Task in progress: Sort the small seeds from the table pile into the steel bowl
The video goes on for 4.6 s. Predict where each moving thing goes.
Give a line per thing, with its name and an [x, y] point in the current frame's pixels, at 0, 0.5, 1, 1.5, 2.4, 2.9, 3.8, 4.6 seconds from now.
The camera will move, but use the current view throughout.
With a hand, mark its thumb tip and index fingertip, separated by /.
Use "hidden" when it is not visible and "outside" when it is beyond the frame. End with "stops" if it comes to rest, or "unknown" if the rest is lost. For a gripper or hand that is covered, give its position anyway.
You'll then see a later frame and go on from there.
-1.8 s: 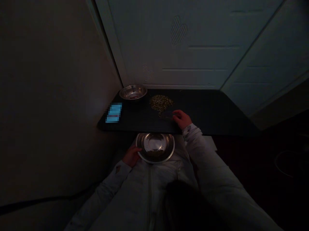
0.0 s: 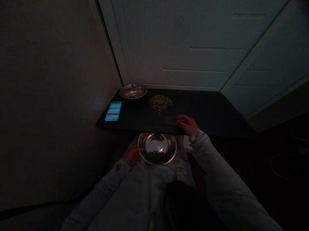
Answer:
translucent plastic scraper card: [171, 120] [171, 124] [169, 125] [169, 122] [166, 124] [166, 119] [165, 114] [161, 116]
right hand: [178, 122]/[176, 119] [177, 124]/[176, 121] [176, 127]/[175, 125] [175, 122]/[174, 120] [172, 126]/[170, 124] [172, 120]/[171, 118] [171, 116]/[170, 113] [167, 117]/[165, 114]

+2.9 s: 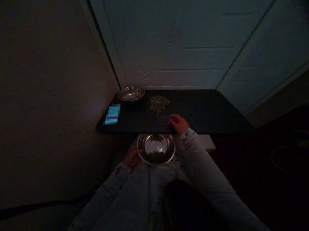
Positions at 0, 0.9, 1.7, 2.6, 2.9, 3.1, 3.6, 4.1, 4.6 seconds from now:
translucent plastic scraper card: [164, 119] [163, 115] [159, 116] [154, 123] [153, 127] [154, 126] [174, 113] [167, 114] [166, 115]
right hand: [169, 121]/[168, 118] [169, 116]/[168, 114] [164, 117]/[163, 115] [160, 123]/[159, 120] [159, 126]/[160, 125] [159, 126]/[160, 125] [179, 112]/[179, 112] [174, 114]/[173, 113] [172, 115]/[171, 113]

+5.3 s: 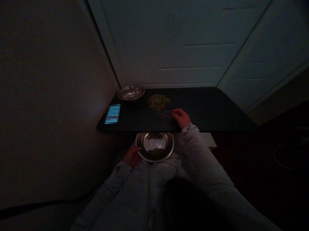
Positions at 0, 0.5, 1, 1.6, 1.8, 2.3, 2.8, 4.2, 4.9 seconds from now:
translucent plastic scraper card: [167, 115] [165, 116] [163, 119] [167, 117] [171, 119] [168, 122] [166, 124] [168, 114] [166, 115]
right hand: [173, 114]/[171, 113] [171, 116]/[170, 114] [168, 119]/[168, 117] [172, 116]/[172, 115] [177, 117]/[177, 116] [175, 121]/[174, 120] [173, 123]/[172, 122] [175, 112]/[174, 113] [172, 115]/[171, 114]

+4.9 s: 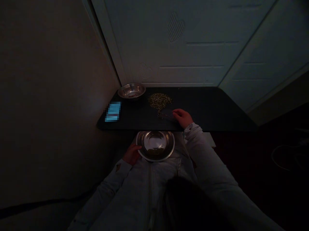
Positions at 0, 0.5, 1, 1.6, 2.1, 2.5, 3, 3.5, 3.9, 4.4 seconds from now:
translucent plastic scraper card: [167, 114] [167, 115] [166, 115] [165, 118] [162, 120] [161, 121] [160, 121] [157, 122] [156, 122] [154, 123]
right hand: [173, 114]/[171, 113] [173, 114]/[172, 113] [173, 114]/[171, 114] [171, 116]/[170, 116] [168, 119]/[170, 120] [168, 120]/[169, 121] [166, 121]/[168, 121] [163, 120]/[165, 121] [163, 120]/[165, 121] [160, 121]/[162, 121]

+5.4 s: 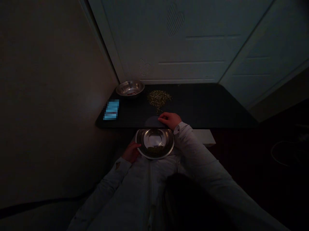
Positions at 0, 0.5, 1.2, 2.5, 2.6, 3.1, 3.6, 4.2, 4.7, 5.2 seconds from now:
translucent plastic scraper card: [152, 122] [152, 122] [152, 122] [153, 121] [153, 121] [153, 121] [153, 121] [153, 121] [167, 106] [165, 110]
right hand: [158, 119]/[159, 119] [158, 119]/[159, 119] [158, 119]/[159, 119] [159, 119]/[159, 119] [159, 120]/[160, 120] [159, 119]/[160, 119] [159, 119]/[160, 119] [159, 119]/[160, 119] [172, 104]/[174, 107] [170, 108]/[170, 109]

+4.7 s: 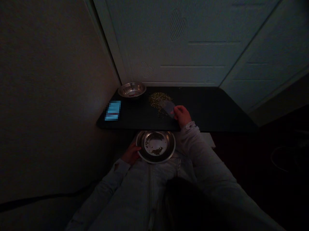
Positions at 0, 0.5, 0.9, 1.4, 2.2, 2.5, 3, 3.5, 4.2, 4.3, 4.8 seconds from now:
translucent plastic scraper card: [168, 108] [167, 112] [167, 112] [166, 113] [162, 116] [161, 116] [159, 118] [176, 119] [167, 118] [162, 117] [154, 121]
right hand: [174, 106]/[175, 109] [171, 110]/[172, 111] [173, 111]/[173, 112] [172, 111]/[172, 112] [167, 115]/[168, 115] [167, 116]/[168, 116] [165, 118]/[165, 118] [182, 118]/[184, 119] [172, 118]/[173, 118] [168, 116]/[168, 116] [160, 120]/[160, 120]

